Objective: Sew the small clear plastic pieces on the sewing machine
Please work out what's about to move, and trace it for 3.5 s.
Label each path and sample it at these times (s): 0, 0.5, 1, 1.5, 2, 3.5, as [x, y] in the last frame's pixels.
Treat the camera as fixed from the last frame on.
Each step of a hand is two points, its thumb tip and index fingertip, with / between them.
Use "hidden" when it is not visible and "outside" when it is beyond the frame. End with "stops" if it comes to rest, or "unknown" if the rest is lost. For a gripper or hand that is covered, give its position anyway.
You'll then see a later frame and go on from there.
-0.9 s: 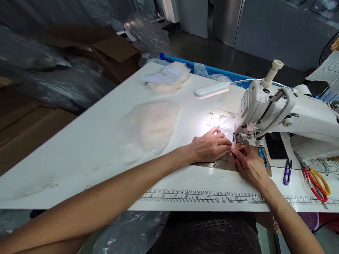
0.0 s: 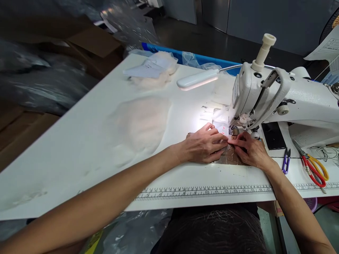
small clear plastic piece: [225, 138] [226, 138] [225, 133] [224, 130] [224, 128] [221, 125]
left hand: [223, 149]/[225, 145] [223, 150]/[224, 148] [223, 149]/[226, 144] [223, 148]/[224, 140] [224, 146]/[226, 136] [219, 131]/[218, 123]
right hand: [235, 146]/[228, 142] [235, 146]/[228, 141] [234, 146]/[228, 139] [234, 146]/[228, 138] [234, 145]/[228, 137] [241, 139]/[238, 138]

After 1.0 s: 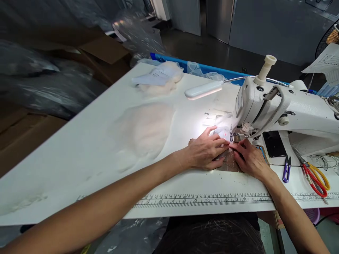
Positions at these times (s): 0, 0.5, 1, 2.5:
small clear plastic piece: [226, 140] [225, 137] [225, 135] [223, 132]
left hand: [224, 156]/[227, 151] [224, 155]/[226, 147] [226, 153]/[227, 142] [221, 138]/[220, 130]
right hand: [235, 153]/[229, 146] [235, 152]/[229, 145] [235, 152]/[230, 144] [242, 146]/[239, 145]

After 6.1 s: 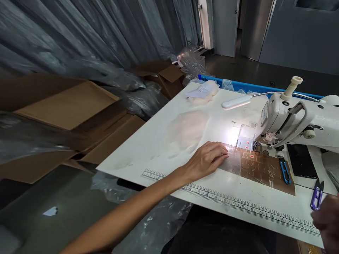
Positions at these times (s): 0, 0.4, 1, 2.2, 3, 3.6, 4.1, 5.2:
small clear plastic piece: [231, 160] [229, 214] [236, 157] [242, 162] [236, 152] [245, 157] stops
left hand: [228, 156]/[228, 157] [253, 199]/[250, 199] [226, 141]/[231, 137] [246, 156]/[241, 158] [251, 137]/[250, 136] [244, 163]/[244, 163] [243, 159]/[243, 161] [245, 161]/[246, 163]

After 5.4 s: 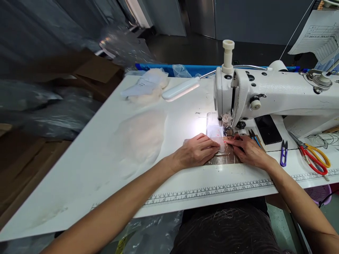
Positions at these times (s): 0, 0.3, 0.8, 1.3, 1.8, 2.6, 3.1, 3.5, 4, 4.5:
left hand: [217, 149]/[218, 152] [217, 149]/[218, 151] [218, 157]/[219, 148] [217, 154]/[217, 142] [220, 149]/[219, 137] [219, 142]/[222, 133] [221, 143]/[222, 133] [219, 147]/[219, 147] [219, 147]/[218, 149] [218, 147]/[220, 151]
right hand: [232, 146]/[222, 141] [231, 152]/[220, 150] [231, 152]/[220, 150] [231, 152]/[220, 150] [231, 151]/[220, 148] [231, 149]/[221, 144] stops

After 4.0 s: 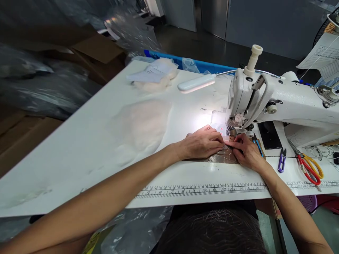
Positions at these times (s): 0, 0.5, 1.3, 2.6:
small clear plastic piece: [222, 140] [223, 139] [221, 135] [219, 128]
left hand: [222, 146]/[220, 148] [221, 146]/[221, 150] [218, 150]/[224, 148] [220, 145]/[223, 135]
right hand: [235, 148]/[225, 143] [234, 148]/[224, 143] [234, 148]/[224, 141] [236, 137]/[232, 139]

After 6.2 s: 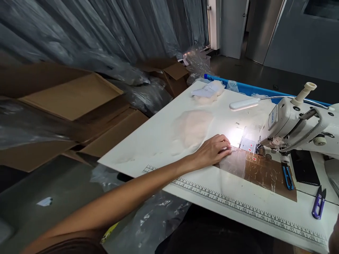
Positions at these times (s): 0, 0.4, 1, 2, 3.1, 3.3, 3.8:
small clear plastic piece: [233, 162] [243, 177] [240, 160] [249, 164] [249, 156] stops
left hand: [230, 150]/[229, 150] [246, 175]/[245, 174] [233, 146]/[230, 147] [248, 174]/[252, 159] [248, 155]/[251, 152] [250, 156]/[254, 152] [249, 159]/[248, 161]

